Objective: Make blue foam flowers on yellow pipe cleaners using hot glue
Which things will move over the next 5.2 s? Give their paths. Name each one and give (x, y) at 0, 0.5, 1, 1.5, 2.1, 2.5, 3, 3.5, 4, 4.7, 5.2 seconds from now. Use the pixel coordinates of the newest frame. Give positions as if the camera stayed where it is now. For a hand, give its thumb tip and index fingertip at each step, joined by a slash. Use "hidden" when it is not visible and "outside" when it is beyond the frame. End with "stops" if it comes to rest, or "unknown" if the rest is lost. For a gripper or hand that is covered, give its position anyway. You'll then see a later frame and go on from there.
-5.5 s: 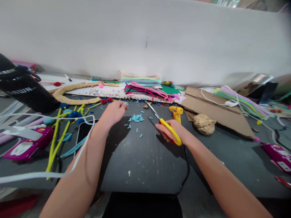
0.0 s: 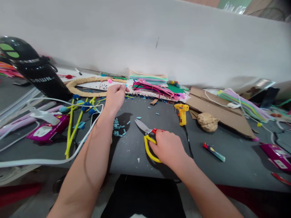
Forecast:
scissors with yellow and red handles: (149, 134) (156, 127) (152, 137) (151, 133) (156, 105) (156, 104) (159, 107) (164, 112) (163, 118) (168, 123) (173, 127)
bunch of light blue pipe cleaners: (126, 87) (125, 86) (124, 86) (127, 88) (129, 88) (128, 87) (129, 87) (133, 92) (134, 92) (136, 94) (137, 94)
left hand: (125, 87)/(128, 92) (125, 87)/(128, 92) (124, 86)/(127, 92) (126, 88)/(129, 94) (128, 88)/(131, 95) (127, 88)/(130, 95) (127, 87)/(130, 95) (133, 91)/(135, 99) (134, 93)/(135, 99) (135, 94)/(136, 100) (136, 95)/(137, 101)
right hand: (152, 141)/(157, 141) (160, 133)/(164, 134) (157, 145)/(161, 143) (155, 140)/(160, 139) (158, 108)/(162, 103) (158, 107)/(162, 103) (161, 109)/(166, 107) (166, 116)/(173, 118) (166, 122)/(173, 123) (170, 126)/(178, 130) (175, 131)/(183, 136)

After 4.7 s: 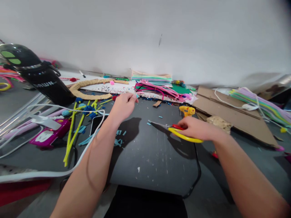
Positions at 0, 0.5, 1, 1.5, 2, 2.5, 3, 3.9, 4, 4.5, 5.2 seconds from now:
scissors with yellow and red handles: (172, 128) (178, 133) (171, 126) (171, 129) (167, 129) (165, 129) (167, 132) stops
bunch of light blue pipe cleaners: (137, 96) (138, 96) (145, 108) (147, 103) (151, 104) (152, 105) (153, 109) (151, 113) stops
left hand: (135, 97)/(137, 103) (136, 98)/(138, 104) (144, 108)/(142, 114) (146, 106)/(144, 111) (150, 107)/(148, 113) (149, 108)/(147, 115) (152, 112)/(151, 118) (150, 115)/(150, 120) stops
right hand: (174, 132)/(183, 136) (179, 137)/(189, 143) (169, 133)/(174, 134) (167, 138)/(171, 138) (162, 136)/(167, 137) (159, 135)/(165, 138) (166, 141)/(170, 146) (163, 139)/(173, 148) (163, 139)/(173, 148) (163, 140)/(170, 150) (163, 141)/(168, 149)

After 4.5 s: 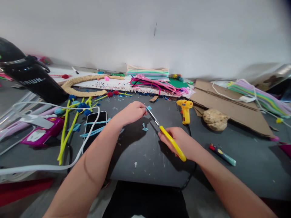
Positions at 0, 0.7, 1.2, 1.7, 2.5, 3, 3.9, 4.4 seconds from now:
scissors with yellow and red handles: (162, 128) (162, 128) (163, 128) (164, 128) (164, 135) (162, 138) (173, 119) (169, 121)
bunch of light blue pipe cleaners: (148, 108) (147, 108) (148, 108) (149, 108) (145, 117) (140, 115) (131, 102) (136, 107)
left hand: (145, 111)/(145, 116) (146, 111)/(146, 116) (146, 110)/(146, 115) (147, 110)/(145, 115) (144, 120)/(143, 123) (139, 118)/(138, 121) (129, 106)/(130, 108) (137, 109)/(135, 113)
right hand: (160, 135)/(166, 144) (159, 135)/(165, 144) (160, 136)/(166, 144) (161, 136)/(168, 145) (159, 140)/(170, 156) (159, 140)/(167, 155) (176, 122)/(185, 126) (170, 124)/(179, 128)

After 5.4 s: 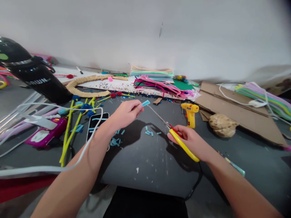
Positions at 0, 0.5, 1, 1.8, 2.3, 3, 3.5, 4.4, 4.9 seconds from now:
scissors with yellow and red handles: (172, 130) (168, 130) (168, 130) (170, 133) (169, 133) (170, 136) (170, 141) (178, 120) (173, 129)
bunch of light blue pipe cleaners: (145, 104) (150, 106) (150, 106) (152, 108) (152, 108) (153, 110) (151, 121) (143, 109) (143, 104)
left hand: (142, 107)/(140, 113) (148, 109)/(147, 116) (149, 109)/(147, 116) (150, 112)/(149, 118) (150, 111)/(149, 118) (150, 114)/(149, 120) (150, 125)/(148, 129) (144, 112)/(142, 118) (144, 105)/(143, 111)
right hand: (166, 138)/(172, 139) (162, 137)/(170, 139) (162, 137)/(169, 140) (166, 141)/(173, 145) (164, 141)/(173, 145) (165, 142)/(174, 150) (163, 145)/(183, 163) (170, 126)/(181, 133) (166, 137)/(176, 139)

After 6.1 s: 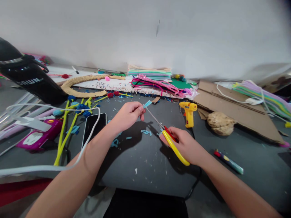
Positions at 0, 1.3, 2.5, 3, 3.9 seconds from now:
scissors with yellow and red handles: (165, 131) (165, 132) (165, 145) (183, 128) (172, 157)
bunch of light blue pipe cleaners: (146, 105) (149, 107) (146, 125) (139, 110) (135, 106)
left hand: (146, 108)/(145, 115) (147, 111)/(146, 117) (145, 129)/(144, 133) (140, 113)/(138, 118) (135, 108)/(134, 113)
right hand: (161, 140)/(170, 143) (160, 139)/(169, 144) (159, 148)/(178, 169) (178, 133)/(191, 140) (173, 160)/(184, 169)

